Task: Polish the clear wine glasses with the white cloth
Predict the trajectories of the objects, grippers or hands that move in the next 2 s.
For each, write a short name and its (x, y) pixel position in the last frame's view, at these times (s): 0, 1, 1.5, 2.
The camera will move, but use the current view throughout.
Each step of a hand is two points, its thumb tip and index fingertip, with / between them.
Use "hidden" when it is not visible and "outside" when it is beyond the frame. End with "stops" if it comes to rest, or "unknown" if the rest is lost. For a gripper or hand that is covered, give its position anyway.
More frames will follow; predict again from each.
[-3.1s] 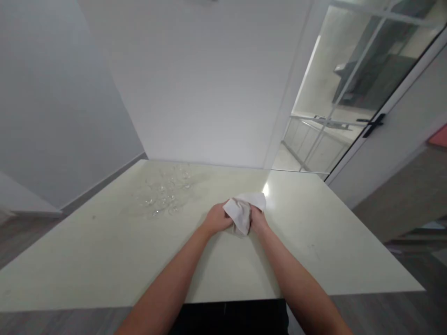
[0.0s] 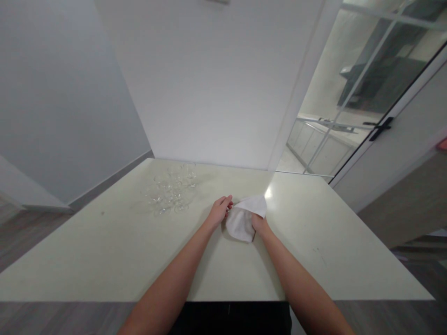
left hand: (232, 196)/(232, 205) (237, 202)/(235, 202) (240, 206)/(236, 204) (235, 201)/(232, 202)
right hand: (246, 206)/(247, 205) (251, 203)/(247, 202) (255, 201)/(254, 202) (249, 207)/(252, 204)

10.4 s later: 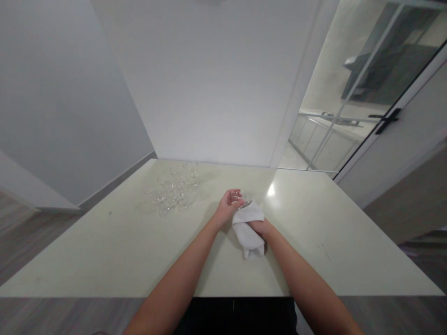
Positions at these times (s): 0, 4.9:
white cloth: (249, 229) (247, 217)
clear wine glass: (244, 203) (292, 195)

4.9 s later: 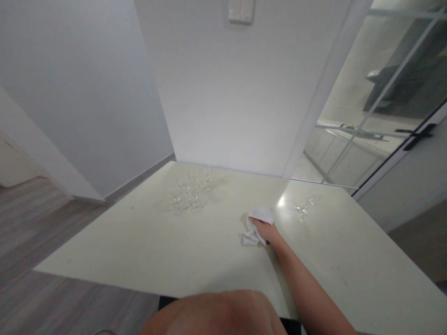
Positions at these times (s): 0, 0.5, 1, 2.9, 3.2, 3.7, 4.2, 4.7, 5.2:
clear wine glass: (194, 198) (194, 198) (194, 198) (251, 216) (245, 223) (244, 222) (244, 221) (241, 218) (246, 219)

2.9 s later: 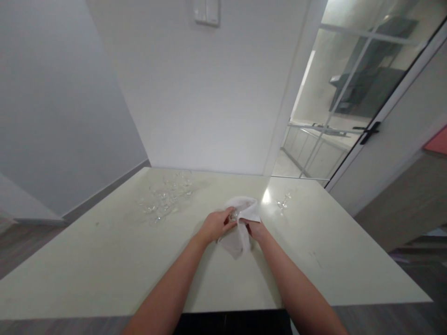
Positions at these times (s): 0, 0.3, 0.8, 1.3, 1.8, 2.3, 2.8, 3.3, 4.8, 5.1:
white cloth: hidden (241, 222) (244, 221) (242, 220) (240, 223) (241, 223) (236, 230) (237, 227) stops
clear wine glass: (234, 217) (229, 224) (228, 223) (227, 222) (225, 220) (229, 220) (223, 219) (225, 218) (227, 218) (226, 214)
left hand: (236, 223)/(235, 212) (240, 223)/(241, 228) (237, 224)/(237, 227) (231, 207)/(232, 219) (227, 207)/(230, 214) (232, 210)/(232, 217) (223, 204)/(227, 213) (229, 209)/(227, 214) (226, 212)/(226, 216) (220, 203)/(222, 209)

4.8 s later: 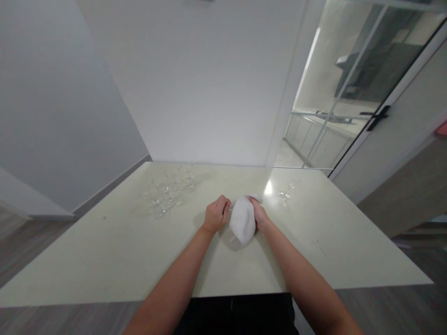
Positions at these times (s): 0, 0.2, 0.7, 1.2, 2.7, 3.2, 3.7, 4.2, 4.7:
white cloth: (242, 220) (243, 218) (247, 228) (247, 228) (244, 230) (245, 230) (246, 227) (247, 226) (249, 220)
clear wine glass: (230, 210) (229, 206) (236, 212) (236, 212) (235, 213) (236, 213) (236, 211) (236, 211) (239, 208)
left hand: (229, 204)/(229, 207) (223, 195)/(225, 201) stops
right hand: (249, 197)/(244, 204) (251, 196)/(244, 199) (240, 216)/(242, 214) (240, 215)/(243, 219) (238, 220)/(239, 217) (239, 219)/(237, 215) (239, 212)/(240, 214) (241, 217)/(240, 210) (250, 201)/(243, 204)

